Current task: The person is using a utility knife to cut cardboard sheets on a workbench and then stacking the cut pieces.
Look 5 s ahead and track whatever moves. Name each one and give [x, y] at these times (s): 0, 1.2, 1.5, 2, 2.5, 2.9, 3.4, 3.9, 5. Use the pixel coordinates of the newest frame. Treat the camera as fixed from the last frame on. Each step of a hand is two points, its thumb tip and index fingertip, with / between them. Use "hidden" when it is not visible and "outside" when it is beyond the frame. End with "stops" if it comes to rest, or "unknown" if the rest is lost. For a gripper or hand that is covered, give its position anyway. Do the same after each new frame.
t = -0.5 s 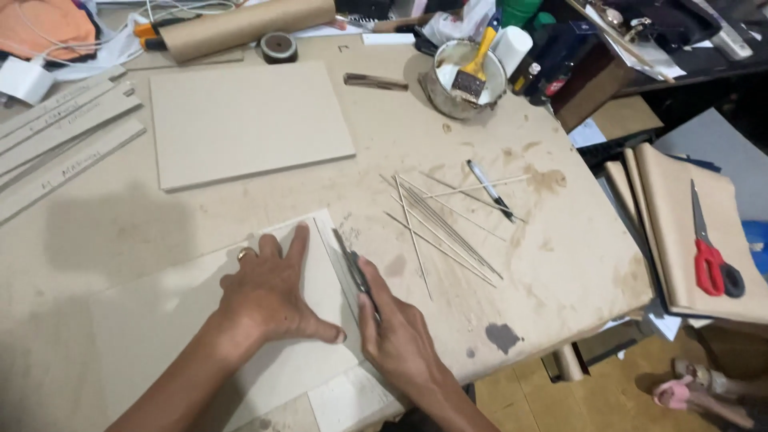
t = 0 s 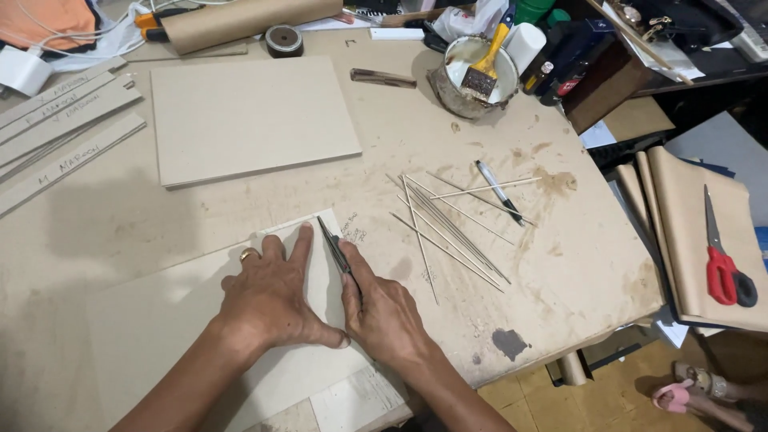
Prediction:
utility knife: [336, 252] [411, 401] [381, 334] [431, 310] [341, 253] [335, 252] [374, 343] [428, 397] [338, 252]
right hand: [344, 279]/[344, 238] outside/[423, 394] [393, 373]/[393, 320] [426, 353]/[435, 301] [349, 284]/[350, 242] [342, 280]/[341, 237] [383, 382]/[379, 323] outside/[433, 372] [347, 274]/[341, 232]

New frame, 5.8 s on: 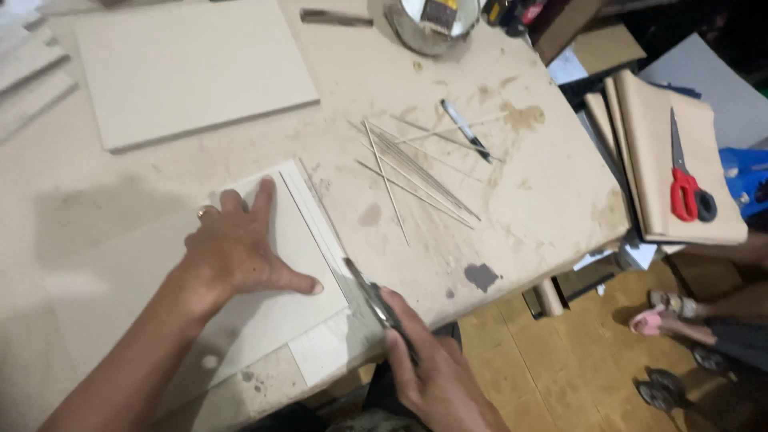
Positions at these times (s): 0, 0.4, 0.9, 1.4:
utility knife: [376, 301] [350, 283] [345, 263] [370, 239]
right hand: [389, 339]/[387, 288] [364, 312]/[359, 266] [355, 297]/[354, 247] [366, 277]/[374, 225]

